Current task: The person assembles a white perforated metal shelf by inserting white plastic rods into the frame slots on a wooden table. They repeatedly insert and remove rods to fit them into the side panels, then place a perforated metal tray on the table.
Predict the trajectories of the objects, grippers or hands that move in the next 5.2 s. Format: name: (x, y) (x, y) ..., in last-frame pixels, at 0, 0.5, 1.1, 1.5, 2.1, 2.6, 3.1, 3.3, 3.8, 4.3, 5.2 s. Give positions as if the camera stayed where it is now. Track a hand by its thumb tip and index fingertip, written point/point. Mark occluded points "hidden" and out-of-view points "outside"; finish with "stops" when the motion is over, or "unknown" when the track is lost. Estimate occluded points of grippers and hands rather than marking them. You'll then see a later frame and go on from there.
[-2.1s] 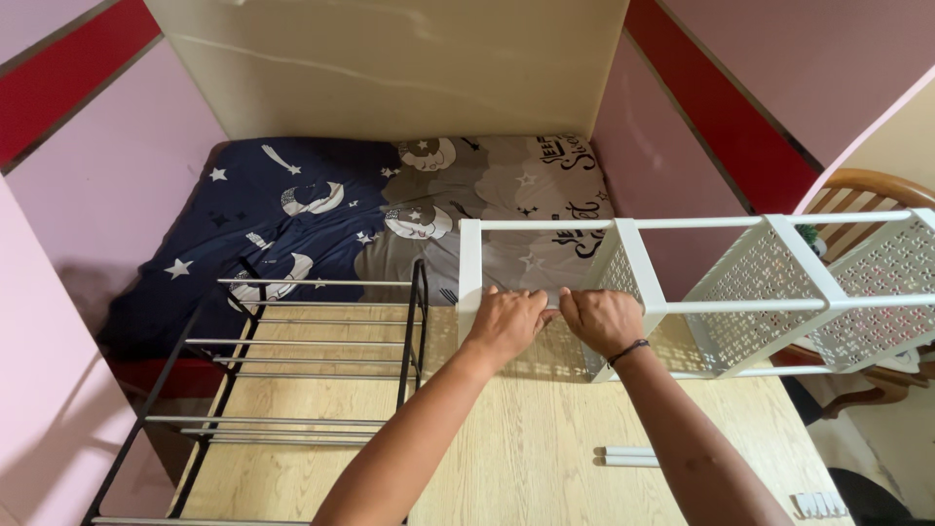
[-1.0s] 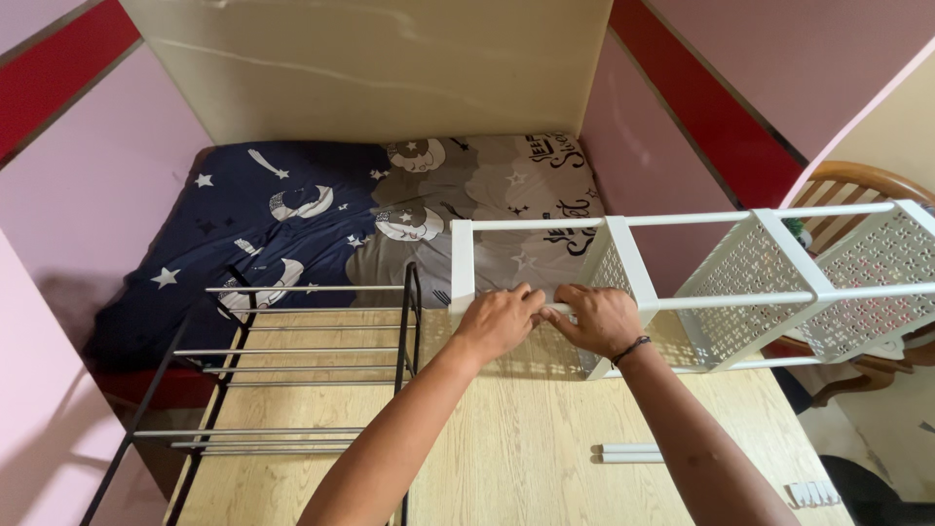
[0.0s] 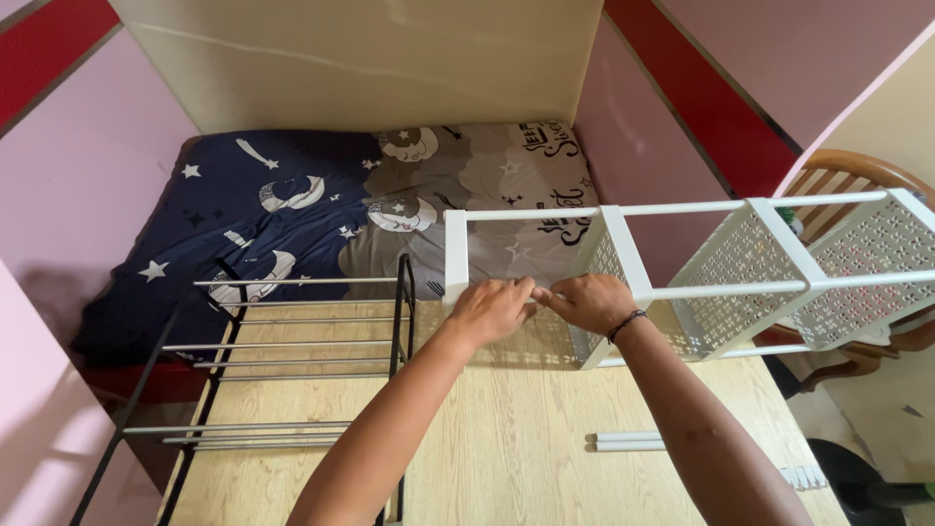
left hand: (533, 306)/(519, 300) (522, 306)/(522, 302) (522, 312)/(514, 312) (532, 316)/(516, 310) (534, 316)/(518, 314) (532, 316)/(519, 308) (533, 309)/(513, 316) (535, 310)/(513, 304) (533, 308)/(516, 307) (538, 304)/(516, 318) (578, 300)/(552, 306)
right hand: (534, 296)/(557, 312) (538, 312)/(557, 295) (537, 309)/(557, 304) (540, 307)/(559, 310) (552, 318)/(564, 305) (542, 316)/(567, 317) (543, 307)/(565, 319) (546, 305)/(563, 307) (601, 305)/(593, 276) (618, 301)/(600, 265) (618, 300)/(600, 255)

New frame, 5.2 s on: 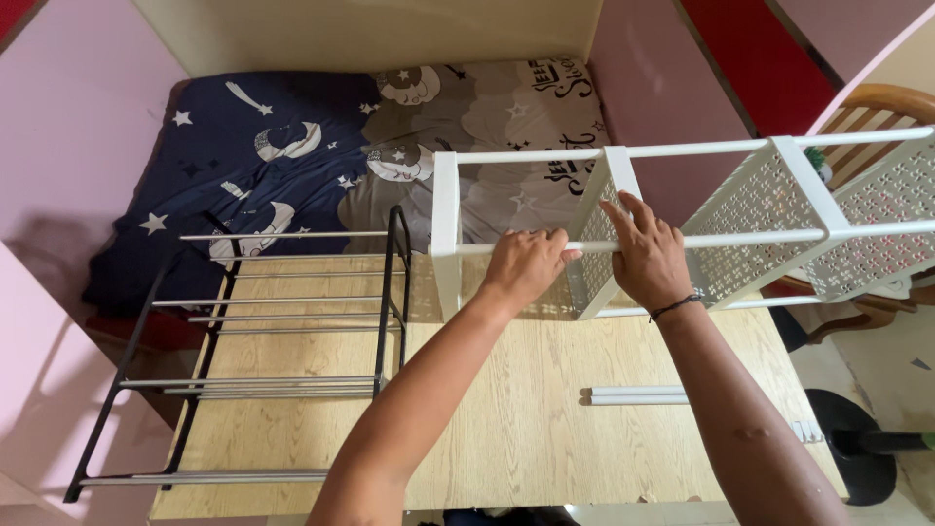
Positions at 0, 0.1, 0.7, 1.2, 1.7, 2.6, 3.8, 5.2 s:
white perforated shelf unit: (757, 222) (757, 222) (760, 224) (755, 226) (758, 225) (764, 222) (768, 247) (768, 247)
white perforated tray: (446, 231) (446, 231) (446, 231) (446, 231) (446, 231) (449, 229) (446, 232) (452, 251)
white plastic rod: (544, 247) (543, 247) (543, 247) (540, 249) (542, 252) (545, 250) (536, 291) (556, 444)
left hand: (581, 249)/(553, 255) (580, 250)/(553, 255) (576, 243)/(541, 267) (611, 249)/(592, 252) (598, 263)/(586, 255) (458, 211)/(430, 186) (459, 212)/(430, 186) (504, 460)/(505, 441)
right hand: (625, 249)/(607, 201) (625, 250)/(608, 200) (621, 249)/(612, 192) (617, 250)/(614, 192) (596, 267)/(597, 225) (589, 272)/(598, 249) (544, 284)/(573, 317) (571, 449)/(572, 436)

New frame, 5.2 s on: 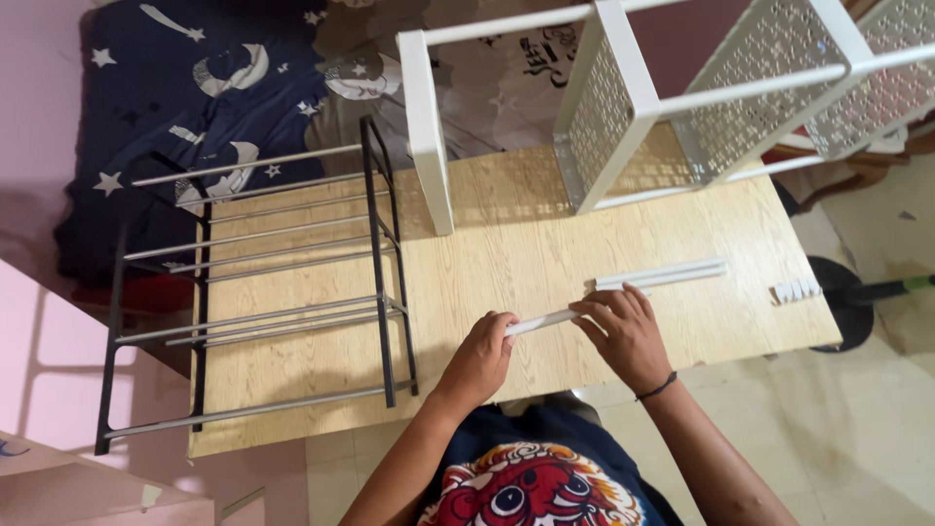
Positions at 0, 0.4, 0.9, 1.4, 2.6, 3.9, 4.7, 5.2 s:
white perforated shelf unit: (767, 76) (767, 76) (767, 76) (767, 76) (767, 76) (768, 68) (758, 96) (745, 126)
white perforated tray: (427, 139) (427, 139) (427, 139) (427, 139) (427, 139) (428, 136) (424, 181) (431, 190)
white plastic rod: (562, 316) (597, 321) (655, 280) (663, 268) (669, 273) (661, 269) stops
left hand: (514, 338)/(514, 322) (535, 343)/(530, 330) (590, 301)/(592, 290) (606, 287)/(608, 277) (589, 293)/(595, 278) (429, 86)/(377, 75) (456, 222)/(440, 227) (469, 274)/(447, 267)
right hand: (577, 319)/(576, 307) (612, 328)/(611, 313) (672, 284)/(668, 276) (681, 269)/(674, 261) (684, 269)/(674, 261) (602, 88)/(635, 73) (631, 203)/(654, 168) (598, 269)/(626, 238)

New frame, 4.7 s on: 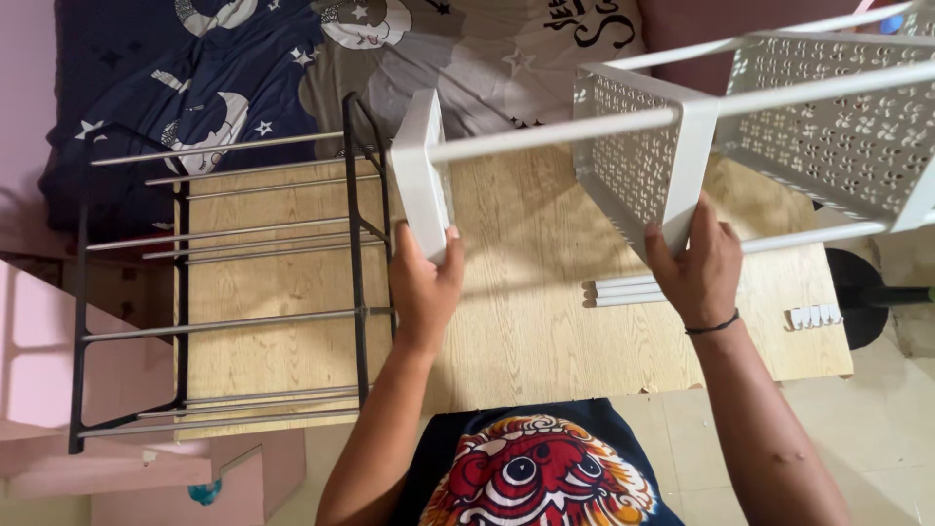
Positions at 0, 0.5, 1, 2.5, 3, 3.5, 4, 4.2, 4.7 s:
white perforated shelf unit: (825, 124) (801, 146) (785, 155) (798, 172) stops
white perforated tray: (424, 175) (433, 175) (433, 184) (438, 187) stops
white plastic rod: (555, 133) (555, 133) (555, 133) (547, 273) (548, 273) (548, 273) (557, 271) stops
left hand: (455, 230)/(437, 232) (467, 273)/(445, 261) (473, 283)/(462, 275) (526, 298)/(515, 266) (532, 285)/(513, 280) (524, 286)/(515, 276) (446, 216)/(443, 222) (444, 218)/(446, 228) (445, 218)/(451, 232)
right hand: (651, 223)/(684, 187) (605, 273)/(640, 245) (598, 273)/(628, 255) (539, 296)/(543, 266) (542, 265)/(558, 274) (546, 263)/(566, 276) (504, 289)/(507, 273) (479, 291)/(497, 280) (473, 273)/(507, 292)

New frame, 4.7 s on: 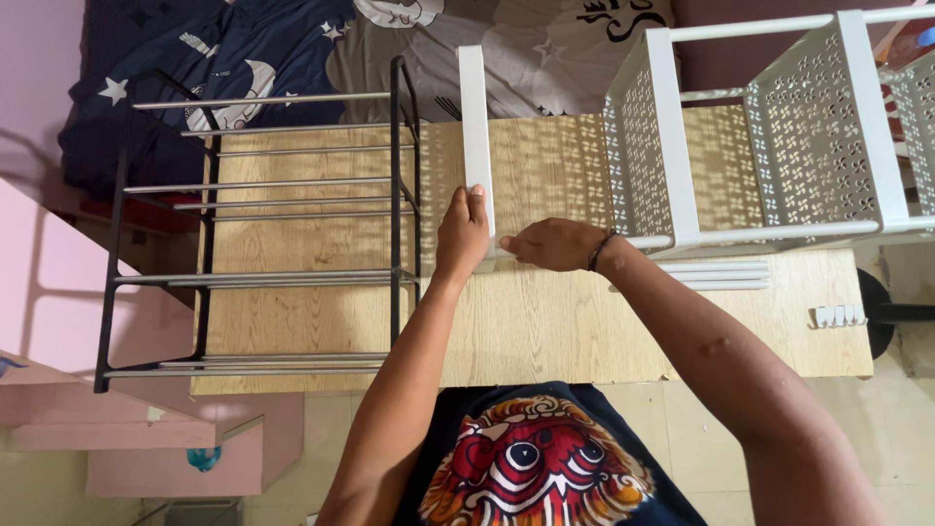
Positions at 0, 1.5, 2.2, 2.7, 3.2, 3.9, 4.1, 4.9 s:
right hand: (502, 241)/(531, 264) (499, 250)/(521, 260) (504, 259)/(504, 246) (504, 254)/(506, 251) (509, 258)/(527, 247) (510, 252)/(524, 254) (512, 262)/(516, 242) (501, 244)/(534, 261)

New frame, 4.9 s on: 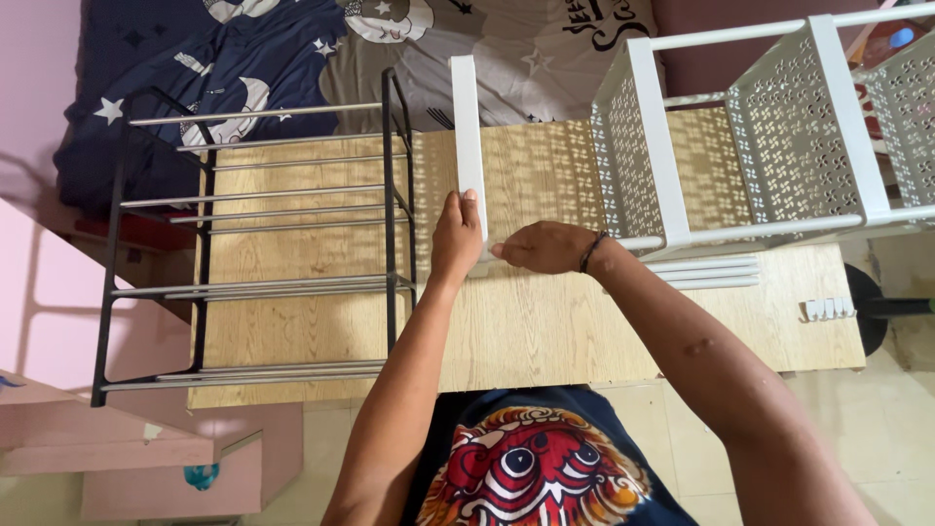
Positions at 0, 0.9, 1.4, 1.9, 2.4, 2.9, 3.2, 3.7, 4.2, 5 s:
right hand: (495, 249)/(528, 266) (495, 256)/(512, 260) (501, 265)/(502, 244) (498, 260)/(521, 256) (499, 254)/(515, 251) (497, 260)/(511, 250) (495, 251)/(517, 263) (495, 272)/(499, 248) (493, 257)/(494, 256) (488, 265)/(493, 248)

